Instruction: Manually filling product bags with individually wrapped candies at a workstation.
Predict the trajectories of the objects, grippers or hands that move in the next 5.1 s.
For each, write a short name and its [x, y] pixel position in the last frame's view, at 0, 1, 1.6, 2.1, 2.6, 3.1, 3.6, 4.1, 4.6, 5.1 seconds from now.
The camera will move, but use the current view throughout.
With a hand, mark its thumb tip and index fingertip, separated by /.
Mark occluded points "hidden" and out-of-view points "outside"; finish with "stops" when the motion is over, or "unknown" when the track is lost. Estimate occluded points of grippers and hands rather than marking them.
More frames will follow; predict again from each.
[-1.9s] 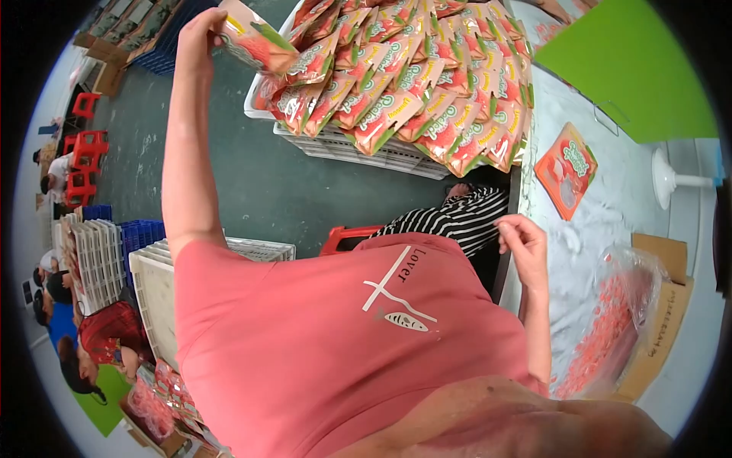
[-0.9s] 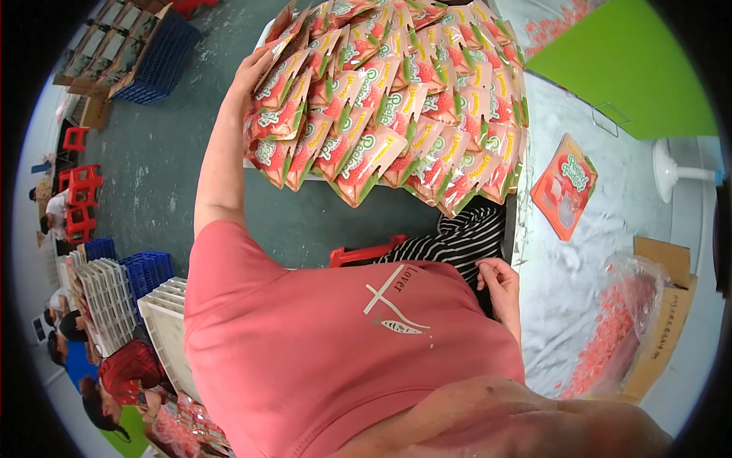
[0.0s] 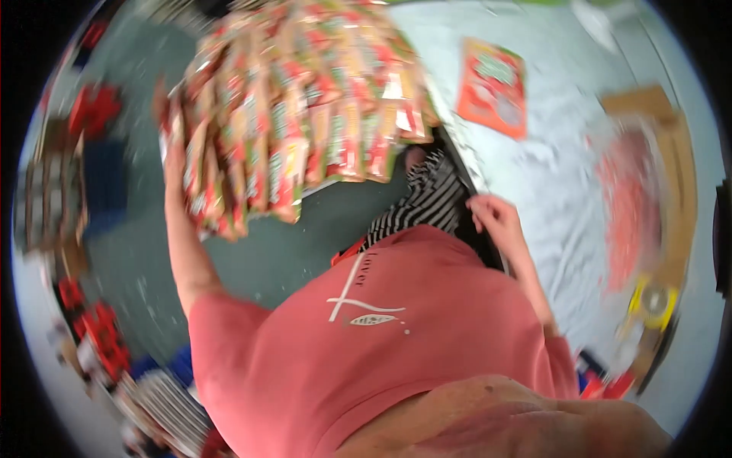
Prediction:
red Peeled Fudge pouch: [197, 155] hidden [184, 172] [184, 172] [184, 172] [184, 172] hidden hidden hidden hidden
red Peeled Fudge pouch: [493, 87] [503, 100] [484, 151] [519, 185] [482, 221] [476, 222] [486, 230] [491, 235] [497, 225] [511, 210]
left hand: [189, 127]/[178, 105] [241, 119]/[237, 99] [473, 164]/[482, 156] [454, 159]/[463, 158] [504, 224]/[509, 216] [509, 226]/[505, 217] [505, 226]/[495, 222] [495, 217]/[488, 215] [508, 240]/[504, 230] [474, 188]/[476, 174]
right hand: [474, 203]/[469, 207] [513, 146]/[509, 132] [513, 220]/[523, 208] [536, 215]/[531, 213] [521, 221]/[516, 215] [509, 226]/[505, 230] [501, 232]/[501, 239] [508, 233]/[506, 237] [516, 229]/[520, 219] [527, 240]/[530, 223]

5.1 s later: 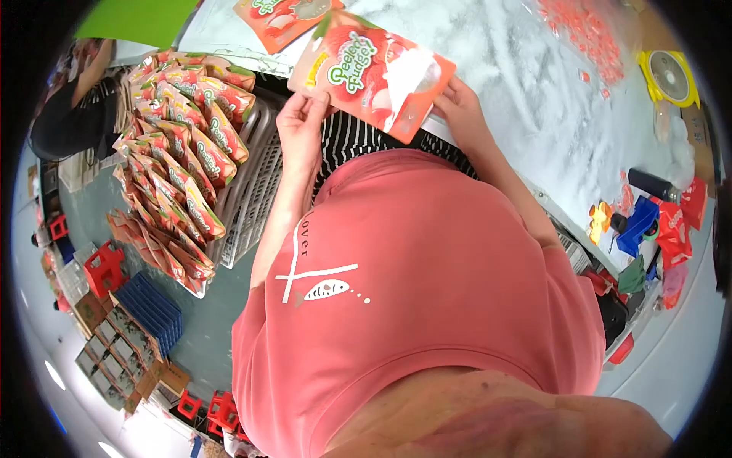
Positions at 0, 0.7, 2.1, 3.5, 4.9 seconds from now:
red Peeled Fudge pouch: [371, 76] [387, 97] [354, 97] [414, 135] [362, 126]
left hand: [320, 91]/[318, 78] [346, 63]/[339, 60] [415, 98]/[403, 101] [421, 140]/[421, 126] [345, 124]/[364, 111]
right hand: [438, 86]/[432, 68] [427, 94]/[427, 93] [415, 87]/[401, 89] [445, 145]/[443, 148] [509, 76]/[521, 50]

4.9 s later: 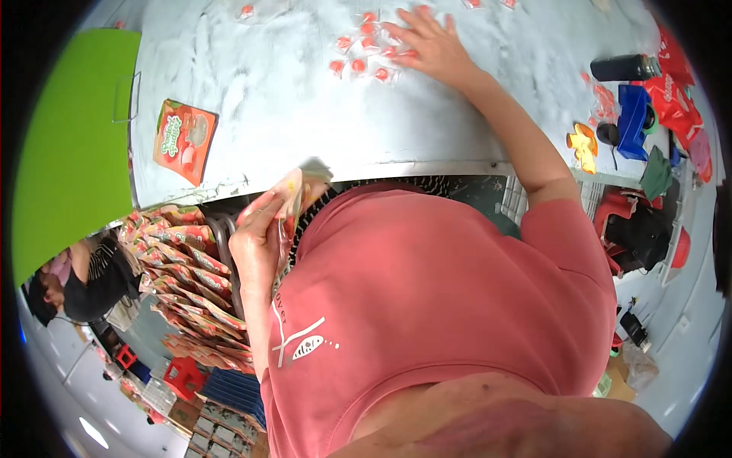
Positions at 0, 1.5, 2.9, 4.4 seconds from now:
red Peeled Fudge pouch: [286, 212] [313, 207] [310, 210] [314, 201]
handful of wrapped red candies: [366, 52] [314, 72] [305, 73] [305, 73]
left hand: [273, 219]/[279, 200] [301, 214]/[303, 203] [299, 218]/[303, 207] [297, 215]/[306, 201]
right hand: [394, 63]/[384, 30] [329, 56]/[320, 29] [385, 78]/[380, 61] [475, 20]/[470, 6]

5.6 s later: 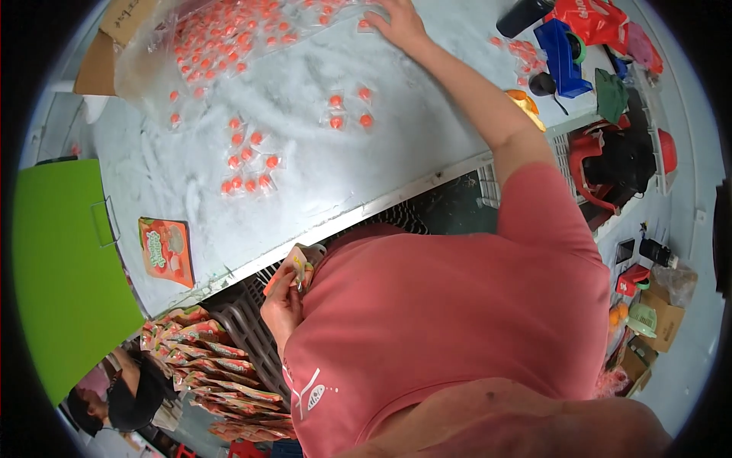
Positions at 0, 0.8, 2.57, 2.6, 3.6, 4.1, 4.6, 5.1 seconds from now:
red Peeled Fudge pouch: [296, 270] [295, 279] [262, 229] [262, 231] [269, 227] [219, 262] [218, 270] [246, 233]
handful of wrapped red candies: [248, 160] [248, 160] [248, 160] [248, 160] [248, 160] [249, 172] [267, 168] [215, 150]
handful of wrapped red candies: [350, 109] [330, 124] [264, 165] [261, 164] hidden hidden hidden hidden
left hand: [288, 287]/[290, 273] [281, 297]/[280, 285] [253, 235]/[245, 223] [252, 234]/[244, 223] [259, 230]/[251, 218] [222, 283]/[211, 282] [221, 290]/[213, 289] [231, 241]/[222, 230]
right hand: [365, 19]/[369, 0] [330, 147]/[310, 115] [258, 187]/[262, 176] [245, 192]/[253, 181] [222, 174]/[213, 176] [221, 158]/[204, 146] [254, 193]/[244, 186] [171, 136]/[174, 141]

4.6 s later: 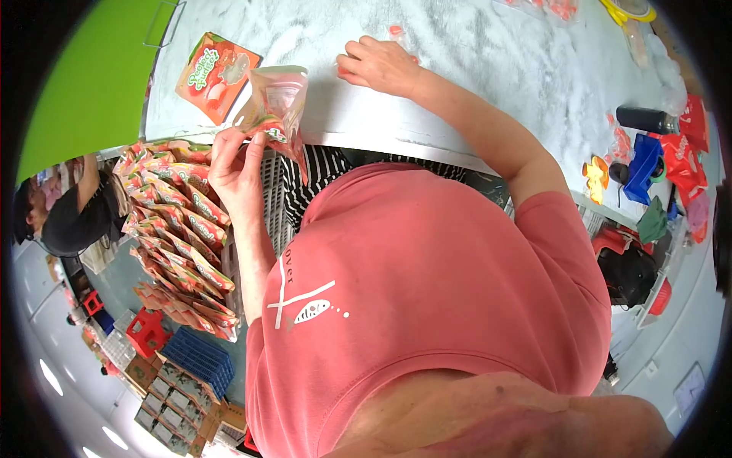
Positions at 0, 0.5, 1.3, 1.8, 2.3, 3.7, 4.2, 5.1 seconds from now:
red Peeled Fudge pouch: [276, 114] [335, 98] [354, 84] [330, 91] [336, 96] [321, 109] [327, 107] [330, 126]
handful of wrapped red candies: [368, 65] [375, 10] [369, 54] [343, 62] hidden hidden hidden hidden
left hand: [263, 136]/[256, 129] [314, 95]/[314, 80] [325, 86]/[325, 74] [307, 101]/[303, 91] [318, 96]/[314, 83] [297, 102]/[313, 89] [273, 104]/[291, 89] [304, 112]/[320, 98]
right hand: [347, 76]/[343, 63] outside [402, 12]/[387, 2] [389, 33]/[395, 36] [332, 42]/[330, 27] [368, 147]/[345, 125] [380, 102]/[382, 92] [358, 151]/[353, 128]

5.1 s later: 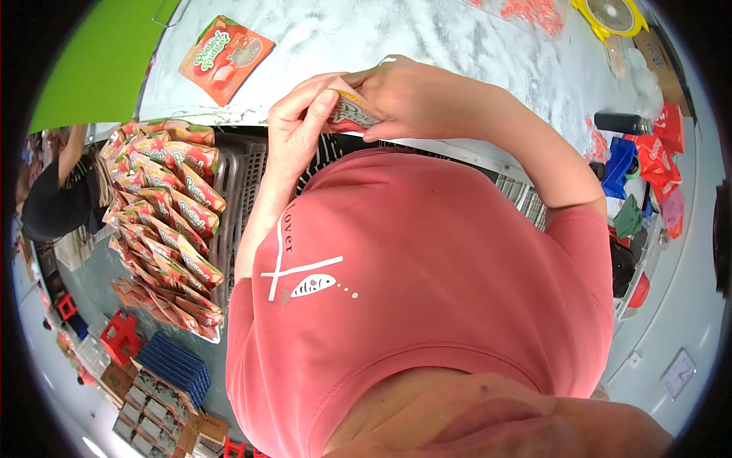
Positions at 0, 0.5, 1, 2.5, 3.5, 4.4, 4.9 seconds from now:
red Peeled Fudge pouch: [351, 105] [347, 98] [362, 112] [198, 201] [178, 304] [173, 321] [178, 333]
red Peeled Fudge pouch: [226, 60] [226, 60] [226, 60] [226, 60] [226, 60] [226, 58] [272, 47]
left hand: [329, 89]/[342, 80] [301, 89]/[317, 80] [339, 87]/[343, 80] [189, 213]/[183, 199] [163, 314]/[167, 312] [167, 315]/[176, 321] [160, 349]/[163, 352]
right hand: [375, 131]/[371, 110] [392, 101]/[388, 90] [387, 91]/[383, 79] [201, 203]/[206, 198] [239, 176]/[237, 180] [257, 68]/[244, 59] [283, 80]/[285, 68]

